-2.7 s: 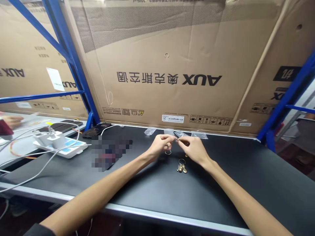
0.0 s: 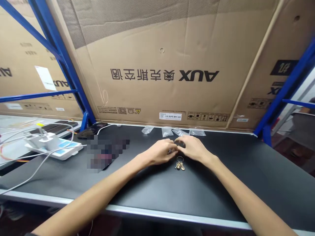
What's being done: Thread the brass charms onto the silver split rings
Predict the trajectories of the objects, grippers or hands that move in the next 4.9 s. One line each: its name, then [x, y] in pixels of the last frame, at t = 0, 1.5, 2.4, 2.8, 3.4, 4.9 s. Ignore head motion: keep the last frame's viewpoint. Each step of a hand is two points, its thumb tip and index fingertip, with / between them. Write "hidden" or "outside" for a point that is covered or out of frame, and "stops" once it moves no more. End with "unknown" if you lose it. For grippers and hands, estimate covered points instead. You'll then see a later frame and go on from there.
silver split ring: [180, 159] [175, 137] [174, 139] [173, 137] [173, 135] [165, 140]
brass charm cluster with round pendant: [180, 166] [175, 144] [176, 144] [175, 145] [176, 142] [180, 149]
left hand: [175, 154]/[178, 156] [174, 136]/[173, 136] [174, 138]/[175, 141] [173, 137]/[173, 138] [171, 135]/[173, 137] [169, 143]/[170, 139]

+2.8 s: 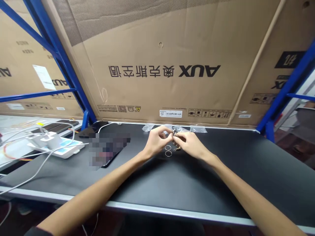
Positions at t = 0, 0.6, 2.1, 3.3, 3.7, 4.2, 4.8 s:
silver split ring: [173, 134] [174, 132] [166, 137] hidden [161, 150] stops
silver split ring: hidden hidden hidden [188, 142] [186, 137] [177, 134] [174, 134]
brass charm cluster with round pendant: [175, 142] [176, 139] [181, 146] [177, 159] stops
brass charm cluster: [187, 149] [187, 149] [187, 149] [187, 147] [189, 143] [177, 140] [175, 139]
left hand: [174, 134]/[173, 135] [171, 133]/[173, 135] [169, 141]/[170, 136] [169, 141]/[162, 147] [174, 137]/[174, 140] [177, 133]/[177, 139] [173, 129]/[175, 135]

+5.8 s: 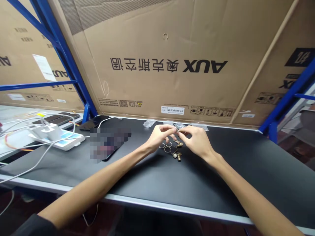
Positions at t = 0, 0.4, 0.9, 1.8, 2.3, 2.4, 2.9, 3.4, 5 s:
silver split ring: [177, 130] [177, 131] [176, 134] [177, 132] [178, 137] [177, 138] [169, 144] stops
brass charm cluster: hidden hidden [177, 139] [176, 138] [178, 143] [179, 145] [186, 154] stops
left hand: [178, 130]/[178, 133] [178, 130]/[178, 133] [175, 135]/[176, 136] [175, 131]/[176, 135] [166, 136]/[179, 137] [167, 136]/[178, 139] [167, 138]/[169, 134] [163, 131]/[162, 128] [166, 141]/[166, 138]

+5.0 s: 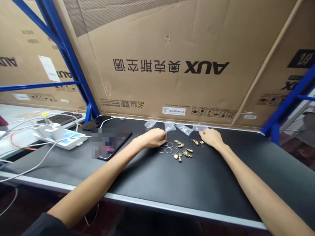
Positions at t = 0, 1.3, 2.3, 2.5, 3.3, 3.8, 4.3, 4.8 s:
silver split ring: [165, 144] [178, 135] stops
brass key charm cluster: [198, 142] [182, 137] [185, 137] [180, 138] [175, 137] stops
left hand: [167, 141]/[167, 139] [180, 138]/[179, 142] [176, 138]/[175, 138] [177, 140]/[176, 141] [175, 138]/[174, 138] [174, 137]/[174, 138] [175, 139]/[175, 139] [175, 139]/[175, 140]

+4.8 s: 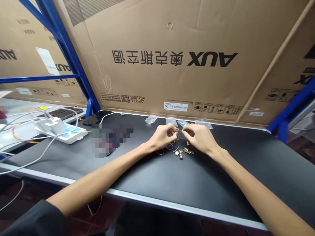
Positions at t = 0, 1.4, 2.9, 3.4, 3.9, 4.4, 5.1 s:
left hand: [176, 135]/[176, 136] [174, 131]/[174, 133] [177, 136]/[177, 137] [177, 133]/[181, 129] [175, 131]/[177, 131] [173, 129]/[174, 133] [174, 129]/[173, 132]
right hand: [184, 132]/[183, 133] [180, 141]/[180, 138] [182, 131]/[181, 132] [182, 132]/[180, 132] [181, 131]/[180, 132] [181, 132]/[179, 133] [178, 133]/[177, 133]

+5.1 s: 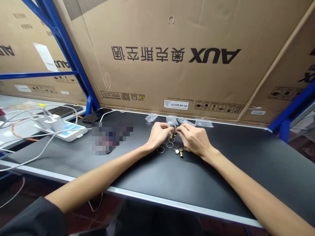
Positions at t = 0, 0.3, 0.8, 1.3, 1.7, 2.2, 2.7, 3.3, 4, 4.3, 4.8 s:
silver split ring: [171, 140] [171, 140] [172, 139] [175, 132] [178, 129] [179, 130] [174, 128] [175, 127] [178, 130] stops
brass key charm cluster: [173, 136] [172, 136] [182, 134] [185, 135] [183, 136] stops
left hand: [174, 127]/[173, 130] [175, 129]/[173, 130] [172, 138]/[172, 138] [173, 132]/[172, 132] [178, 130]/[178, 131] [180, 133]/[180, 138] [175, 131]/[176, 131] [174, 133]/[176, 133] [180, 135]/[180, 136] [180, 135]/[179, 136] [179, 131]/[178, 133]
right hand: [179, 131]/[177, 132] [179, 133]/[177, 135] [185, 130]/[185, 133] [177, 133]/[177, 135] [183, 129]/[179, 129] [183, 129]/[179, 130] [183, 137]/[187, 142] [185, 145]/[187, 149] [184, 133]/[183, 136] [183, 133]/[183, 136] [182, 136]/[182, 137]

